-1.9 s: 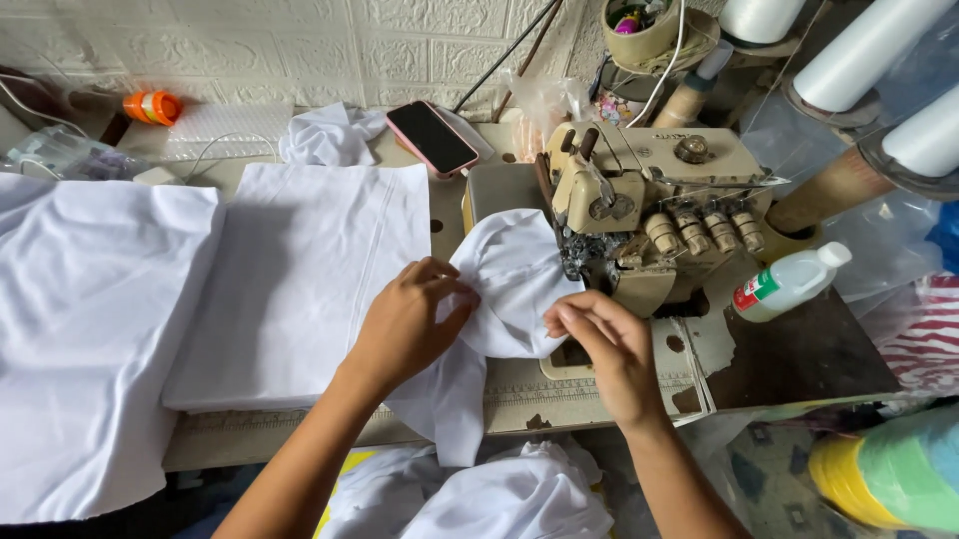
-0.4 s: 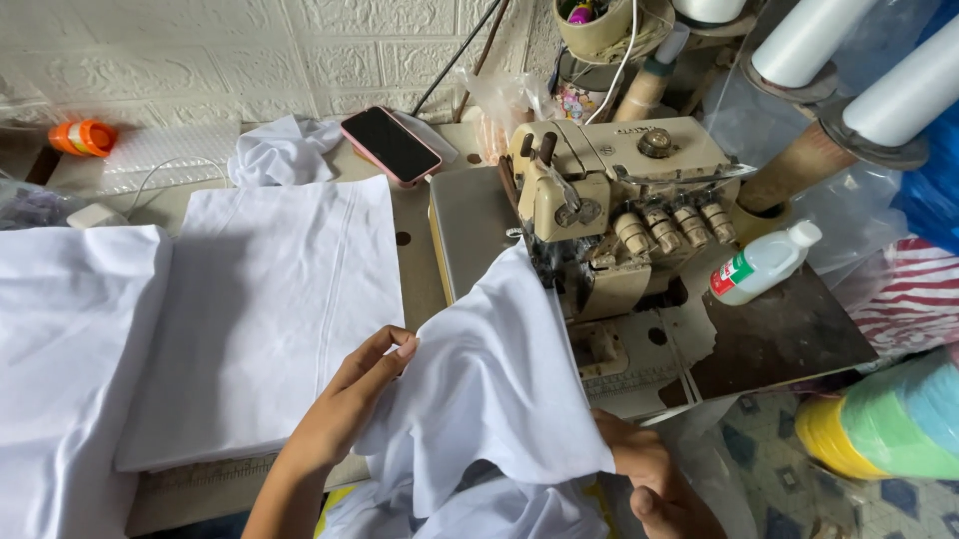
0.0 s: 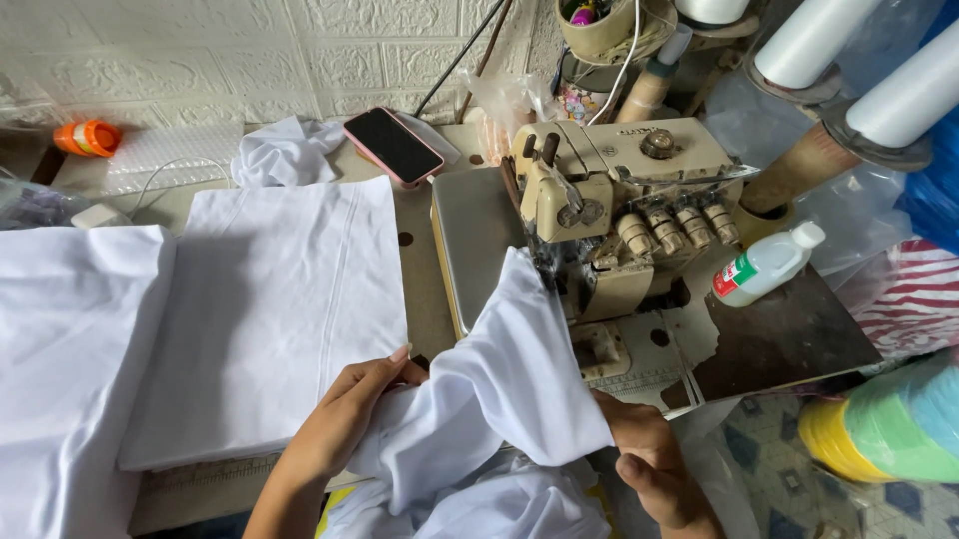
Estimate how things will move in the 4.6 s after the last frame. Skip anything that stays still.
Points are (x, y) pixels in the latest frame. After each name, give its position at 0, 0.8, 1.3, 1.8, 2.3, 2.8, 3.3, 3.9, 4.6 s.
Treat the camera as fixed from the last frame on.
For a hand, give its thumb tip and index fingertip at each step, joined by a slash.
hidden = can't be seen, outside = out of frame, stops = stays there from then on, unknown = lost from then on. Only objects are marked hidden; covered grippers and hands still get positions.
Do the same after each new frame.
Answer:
white fabric piece: (494, 382) (489, 373) (475, 343) (435, 340) (483, 445) (487, 524) hidden hidden hidden
left hand: (405, 349)/(428, 393) (458, 425)/(459, 411) (445, 425)/(443, 395) (431, 421)/(445, 379) (425, 520)/(438, 497) (379, 436)/(380, 412) (372, 422)/(374, 418) (375, 411)/(376, 414) (374, 398)/(373, 412)
right hand: (625, 461)/(554, 417) (653, 484)/(589, 471) (549, 417)/(558, 414) (471, 351)/(469, 290) (564, 421)/(547, 390) outside (468, 508)/(462, 491) (409, 434)/(392, 421) (404, 419)/(388, 420)

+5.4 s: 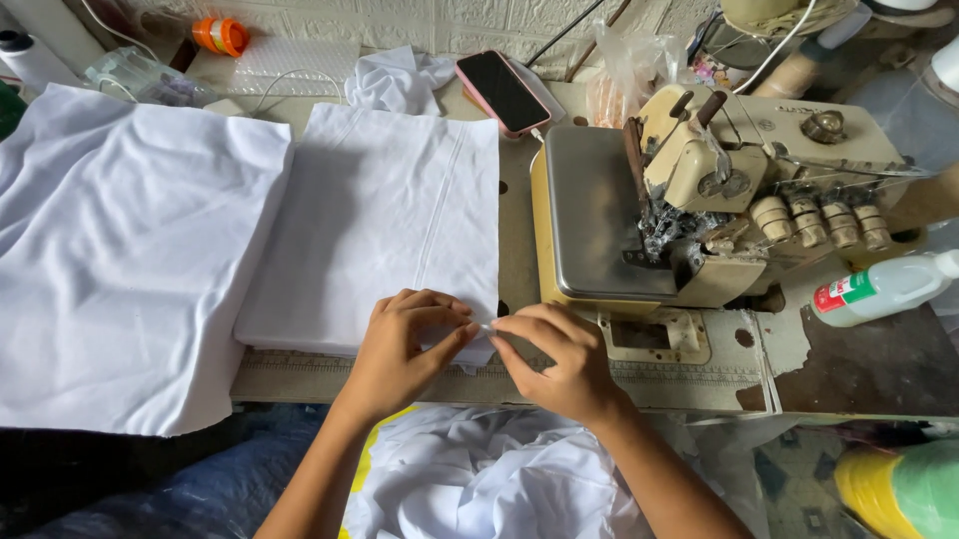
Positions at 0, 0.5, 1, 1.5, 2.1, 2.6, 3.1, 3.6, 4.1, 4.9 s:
white fabric piece: (382, 225) (382, 227) (383, 224) (383, 224) (384, 225) (397, 221) (385, 216) (381, 212) (455, 102) (502, 363)
left hand: (474, 329)/(472, 337) (473, 327)/(473, 334) (476, 323)/(472, 333) (476, 322)/(471, 333) (479, 325)/(474, 332) (427, 246)/(431, 255) (442, 269)/(436, 252) (242, 279)/(254, 279) (184, 171)/(200, 134) (632, 304)/(642, 252)
right hand: (496, 332)/(490, 328) (498, 332)/(493, 334) (503, 331)/(492, 339) (503, 326)/(494, 328) (504, 326)/(495, 332) (494, 350)/(497, 357) (463, 257)/(454, 252) (493, 186)/(493, 187) outside (664, 277)/(667, 262)

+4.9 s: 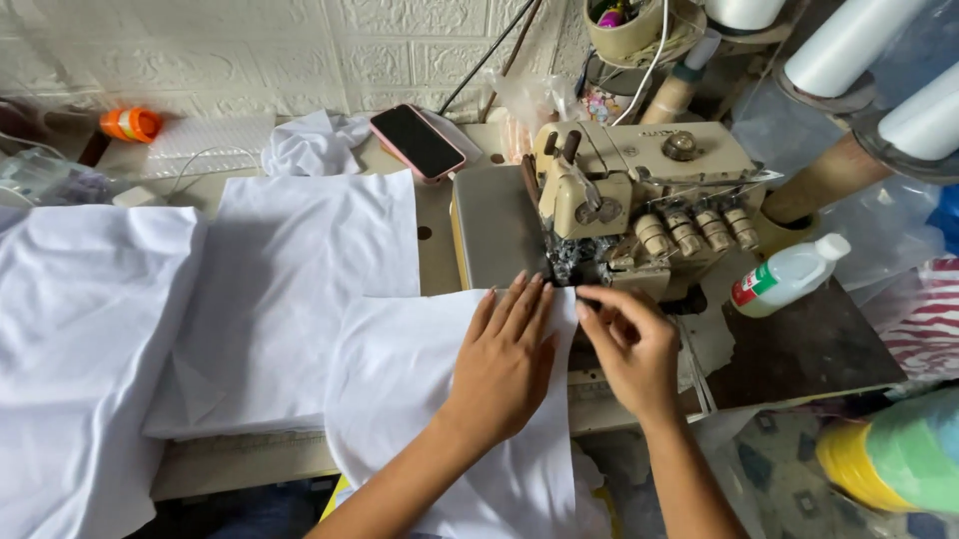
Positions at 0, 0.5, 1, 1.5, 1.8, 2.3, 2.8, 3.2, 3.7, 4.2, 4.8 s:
white fabric piece: (447, 412) (455, 407) (490, 447) (540, 438) (535, 423) (501, 321) (515, 369) (596, 395) (478, 462) (457, 467) (475, 412)
left hand: (552, 337)/(552, 286) (561, 317)/(548, 269) (468, 402)/(426, 416) (502, 454)/(533, 471) (501, 486)/(527, 478) (520, 355)/(521, 350) (540, 453)/(554, 404) (558, 391)/(559, 323) (459, 348)/(477, 366) (330, 373)/(331, 393) (565, 354)/(559, 299)
right hand: (578, 306)/(579, 291) (563, 399)/(563, 383) (579, 445)/(578, 433) (613, 478)/(624, 489) (608, 460)/(621, 469) (585, 309)/(587, 310) (580, 339)/(559, 325) (621, 326)/(617, 355) (656, 531)/(606, 467) (591, 430)/(596, 405) (580, 352)/(624, 299)

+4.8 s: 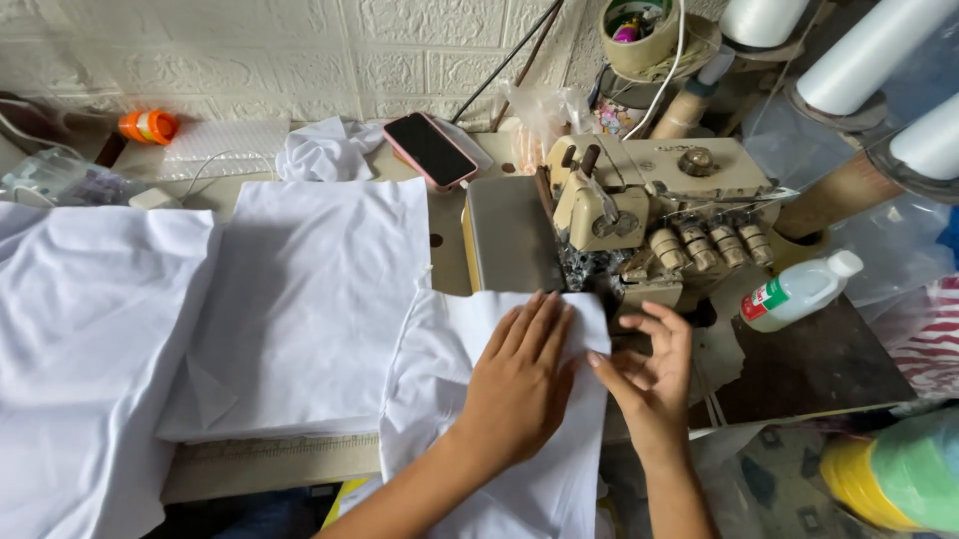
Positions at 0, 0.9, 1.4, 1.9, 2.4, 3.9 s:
white fabric piece: (487, 419) (489, 417) (510, 457) (546, 442) (522, 363) (579, 475)
left hand: (578, 364)/(573, 310) (583, 349)/(546, 287) (488, 430)/(447, 441) (519, 488)/(547, 491) (522, 439)/(536, 391) (555, 436)/(542, 452)
right hand: (592, 362)/(636, 311) (581, 435)/(576, 430) (592, 446)/(589, 450) (614, 485)/(618, 498) (613, 371)/(607, 373) (651, 358)/(628, 352)

